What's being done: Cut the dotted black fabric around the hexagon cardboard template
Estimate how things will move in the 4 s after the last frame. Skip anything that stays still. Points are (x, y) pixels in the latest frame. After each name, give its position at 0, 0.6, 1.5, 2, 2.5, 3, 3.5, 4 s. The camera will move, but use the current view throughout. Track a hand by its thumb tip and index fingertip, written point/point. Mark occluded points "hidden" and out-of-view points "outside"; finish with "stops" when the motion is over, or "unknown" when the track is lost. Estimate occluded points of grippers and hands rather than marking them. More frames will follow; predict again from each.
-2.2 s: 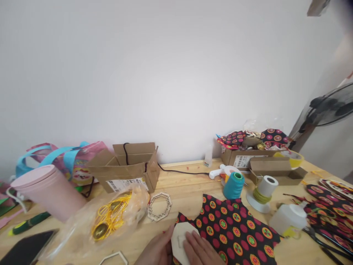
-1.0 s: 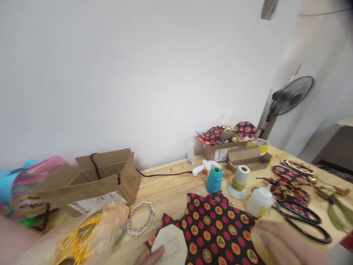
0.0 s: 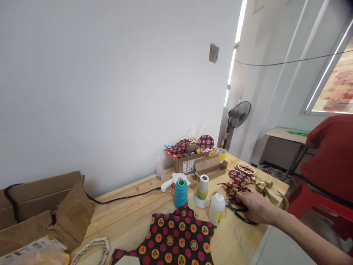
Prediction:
black-handled scissors: (240, 211) (236, 193) (252, 179) (243, 203) (234, 227) (234, 227) hidden hidden
dotted black fabric: (175, 239) (175, 237) (176, 238) (176, 232) (176, 227) (179, 227) (174, 217) hidden
small green thread ball: hidden hidden hidden hidden (220, 190) (275, 22) (189, 75) (184, 152)
left hand: (182, 173)/(182, 172) (187, 178)/(186, 175) (188, 177)/(186, 174) unknown
right hand: (249, 210)/(240, 205) (245, 185)/(239, 186) (267, 174)/(267, 176) unknown

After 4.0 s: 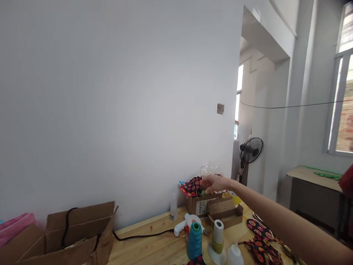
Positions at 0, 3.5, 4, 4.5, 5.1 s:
left hand: (185, 208)/(186, 206) outside outside outside outside

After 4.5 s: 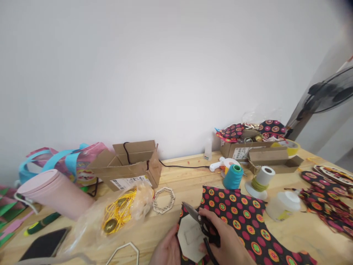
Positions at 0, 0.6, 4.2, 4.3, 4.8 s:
black-handled scissors: (203, 225) (201, 215) (242, 231) (249, 227) (257, 228)
pale polygon cardboard template: (192, 237) (192, 236) (193, 223) (193, 222) (192, 232)
dotted black fabric: (236, 221) (236, 221) (225, 217) (225, 217) (230, 218)
left hand: (179, 221)/(181, 205) (179, 220)/(185, 207) (186, 213)/(190, 208) (187, 214)/(190, 209) (183, 217)/(185, 205)
right hand: (213, 245)/(197, 213) (208, 226)/(197, 207) (249, 253)/(237, 223) (255, 238)/(242, 213) outside/(194, 218)

